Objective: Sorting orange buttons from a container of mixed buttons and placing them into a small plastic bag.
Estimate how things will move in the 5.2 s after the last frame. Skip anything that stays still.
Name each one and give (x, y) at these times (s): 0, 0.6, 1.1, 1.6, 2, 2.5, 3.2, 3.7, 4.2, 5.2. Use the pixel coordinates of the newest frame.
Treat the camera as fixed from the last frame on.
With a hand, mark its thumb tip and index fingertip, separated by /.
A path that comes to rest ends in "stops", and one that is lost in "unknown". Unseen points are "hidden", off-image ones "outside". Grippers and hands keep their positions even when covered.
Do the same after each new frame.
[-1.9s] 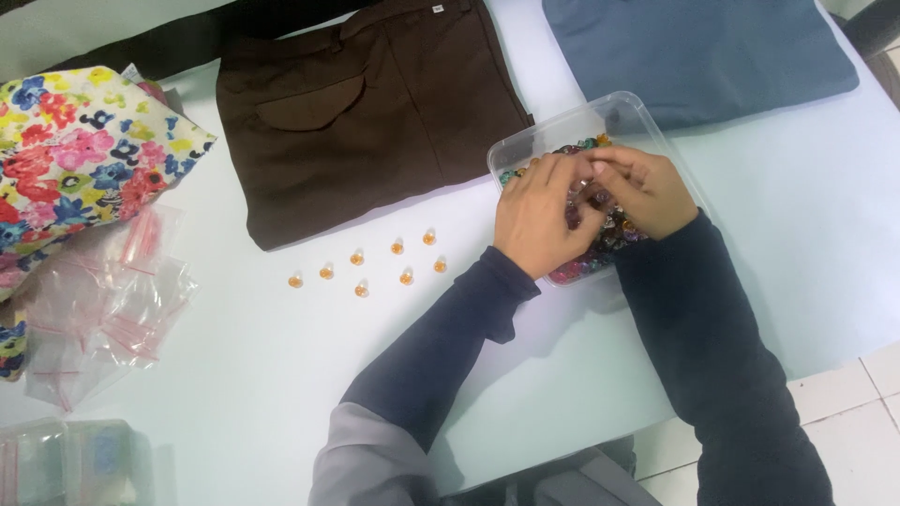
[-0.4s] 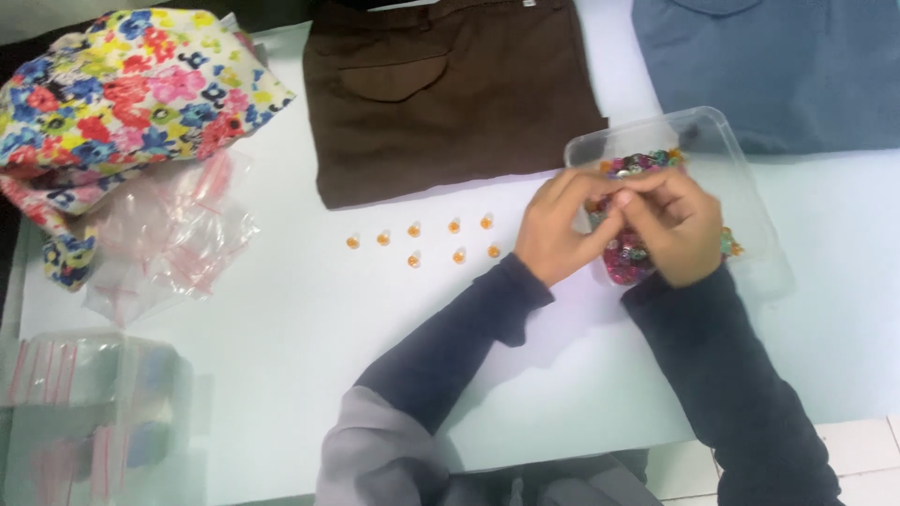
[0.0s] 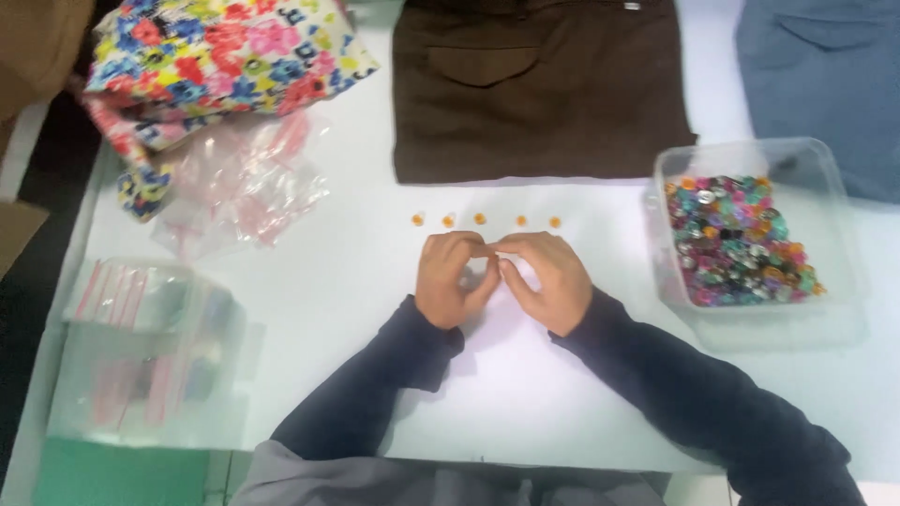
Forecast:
left hand: (497, 260)/(492, 257) (443, 270)/(445, 257) (445, 261)/(448, 241) (446, 259)/(448, 245) (447, 260)/(442, 240) (447, 261)/(441, 243) (477, 257)/(475, 246) (500, 278)/(494, 256) (692, 257)/(697, 234) (690, 254)/(680, 225)
right hand: (500, 260)/(493, 252) (476, 257)/(477, 251) (488, 257)/(474, 247) (478, 258)/(478, 247) (487, 257)/(490, 240) (515, 252)/(517, 244) (560, 254)/(558, 242) (554, 265)/(548, 249) (747, 210)/(741, 189) (710, 246)/(705, 224)

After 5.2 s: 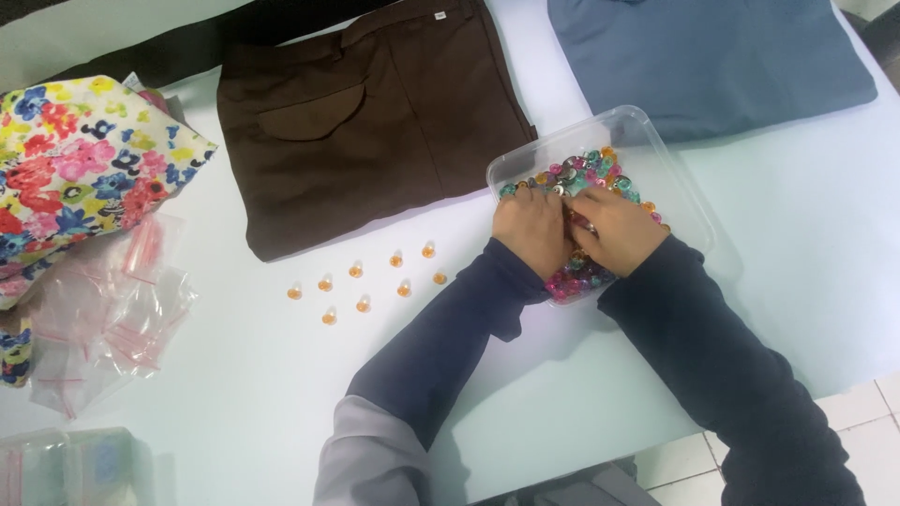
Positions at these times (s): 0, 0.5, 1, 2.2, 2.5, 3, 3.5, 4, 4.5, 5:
orange button: hidden (589, 196) (582, 204) hidden hidden hidden hidden (288, 331) (279, 325) (279, 325)
left hand: (563, 241)/(545, 217) (575, 226)/(561, 181) (577, 215)/(577, 197) (519, 234)/(525, 223) (406, 316)/(401, 310) (286, 342)/(278, 332) (298, 337)/(293, 323) (295, 341)/(287, 321) (211, 412)/(183, 398) (154, 359)/(131, 343)
right hand: (575, 231)/(565, 210) (581, 203)/(575, 185) (579, 214)/(574, 193) (524, 229)/(524, 219) (405, 314)/(400, 306) (307, 329)/(302, 316) (313, 328)/(315, 318) (311, 333)/(299, 324) (229, 395)/(203, 382) (157, 344)/(125, 328)

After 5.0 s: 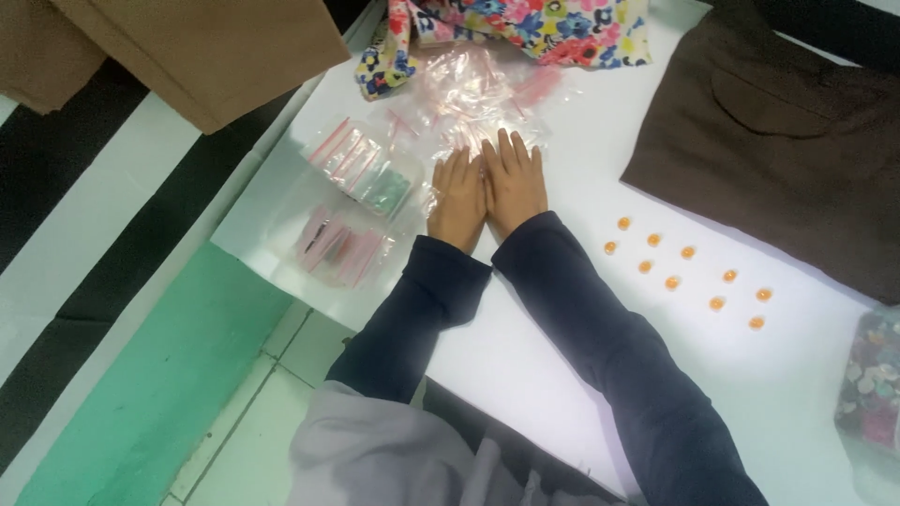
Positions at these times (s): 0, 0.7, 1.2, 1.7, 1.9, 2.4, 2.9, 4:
small clear zip bag: hidden (488, 170) (518, 206) (609, 264) (649, 261) (692, 284) (670, 263) (677, 278)
left hand: (483, 182)/(482, 156) (484, 182)/(479, 158) (510, 200)/(516, 193) (623, 291)/(614, 284) (676, 299)/(661, 290) (686, 301)/(701, 285) (649, 235)/(670, 238) (681, 290)/(712, 259)
right hand: (486, 172)/(483, 141) (502, 166)/(492, 159) (540, 212)/(521, 203) (617, 265)/(614, 255) (660, 273)/(658, 265) (696, 275)/(695, 262) (686, 272)/(683, 272) (674, 279)/(677, 280)

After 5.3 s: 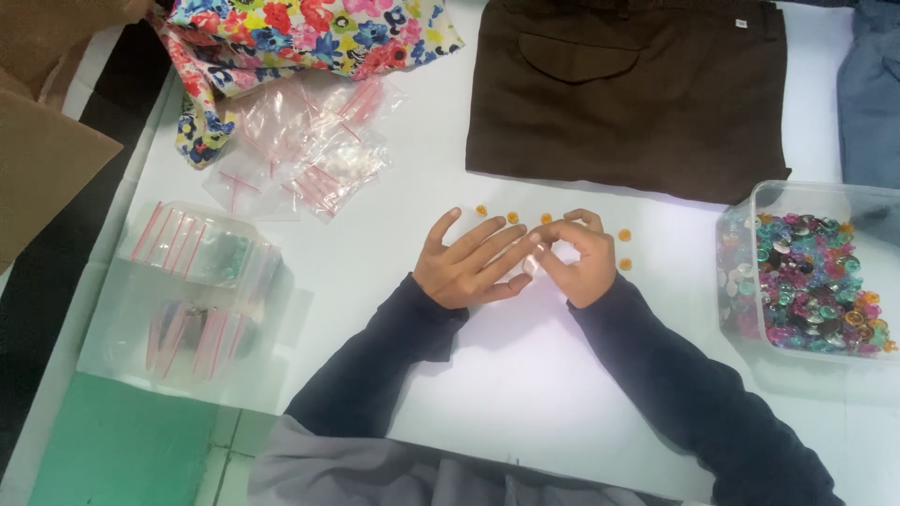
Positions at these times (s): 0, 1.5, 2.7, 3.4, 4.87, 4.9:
small clear zip bag: (523, 260) (478, 234) (452, 197) (485, 223) (483, 215) (483, 216)
orange button: (481, 209) (498, 225) hidden hidden hidden hidden
left hand: (534, 270)/(537, 240) (491, 258)/(494, 215) (455, 222)/(458, 166) (494, 252)/(490, 196) (497, 242)/(482, 186) (495, 242)/(482, 186)
right hand: (531, 238)/(533, 246) (500, 230)/(500, 226) (504, 224)/(509, 215) (512, 238)/(509, 226) stops

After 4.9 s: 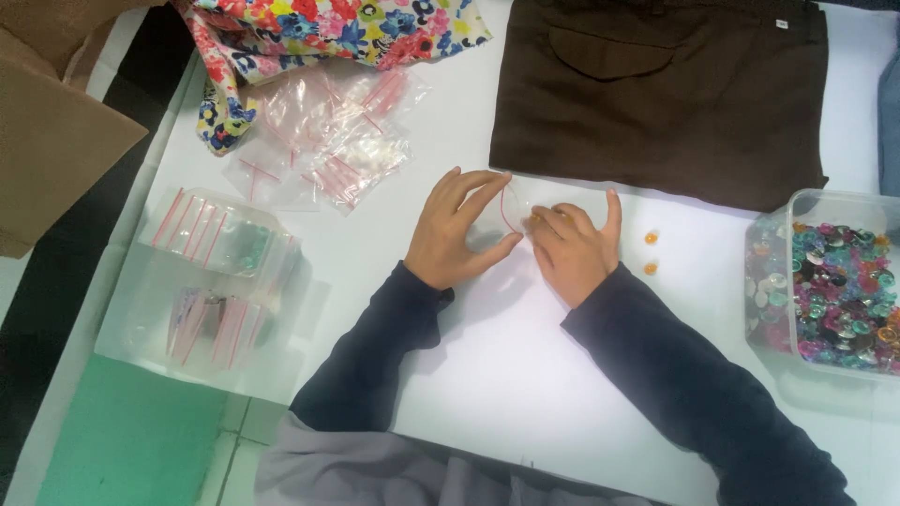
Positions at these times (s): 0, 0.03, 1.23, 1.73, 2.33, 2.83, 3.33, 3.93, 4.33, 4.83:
small clear zip bag: (509, 209) (509, 209) (506, 212) (515, 229) (516, 221) (535, 234) (601, 234) (596, 230) (609, 243) (583, 205)
orange button: hidden hidden (573, 221) (573, 221) (589, 238) (603, 252) hidden hidden hidden hidden
orange button: hidden hidden hidden hidden hidden (615, 260) (615, 260) (655, 262) hidden hidden
left hand: (521, 237)/(511, 179) (520, 237)/(511, 179) (522, 233)/(510, 183) (535, 257)/(517, 200) (532, 244)/(509, 194) (555, 261)/(541, 207) (622, 258)/(610, 204) (615, 256)/(610, 204) (624, 268)/(625, 217) (602, 227)/(588, 173)
right hand: (533, 231)/(535, 227) (534, 233)/(534, 228) (563, 253)/(563, 240) (571, 263)/(575, 259) (574, 244)/(566, 216) (598, 254)/(607, 242) (650, 260)/(644, 246) (652, 263)/(660, 257) (655, 264)/(658, 234) (626, 256)/(614, 249)

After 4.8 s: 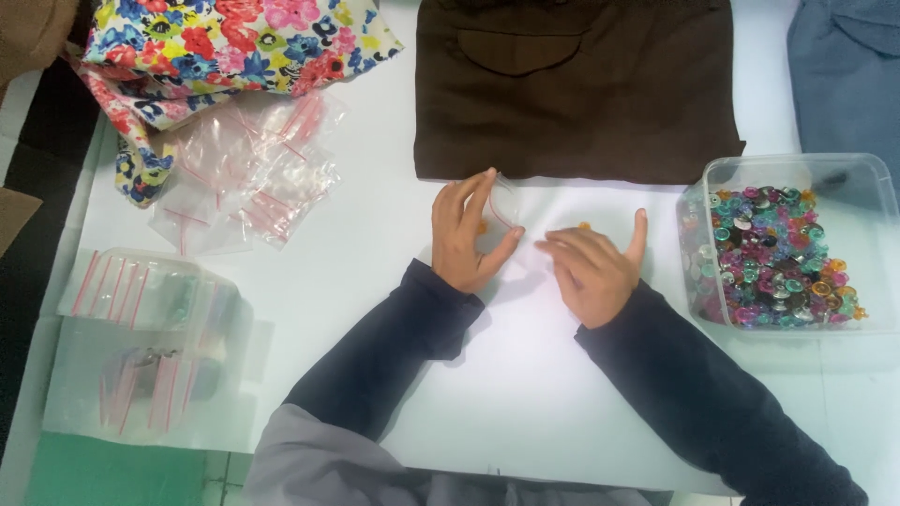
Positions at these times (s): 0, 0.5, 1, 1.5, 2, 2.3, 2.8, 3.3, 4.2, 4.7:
small clear zip bag: (498, 208) (544, 260) (502, 207) (564, 264) (518, 218) (506, 210) (561, 277) (559, 267) (573, 242) (574, 239)
left hand: (522, 227)/(496, 176) (560, 285)/(561, 238) (521, 224)/(498, 176) (571, 288)/(578, 244) (535, 239)/(512, 188) (526, 229)/(499, 181) (580, 306)/(578, 252) (576, 307)/(560, 232) (564, 275)/(558, 259) (561, 273)/(551, 266)
right hand: (553, 251)/(541, 245) (553, 266)/(560, 249) (590, 251)/(590, 237) (583, 267)/(591, 264) (581, 245)/(593, 205) (585, 250)/(575, 240) (569, 284)/(573, 265) (596, 259)/(581, 259) (579, 257)/(574, 255) (568, 259)/(567, 258)

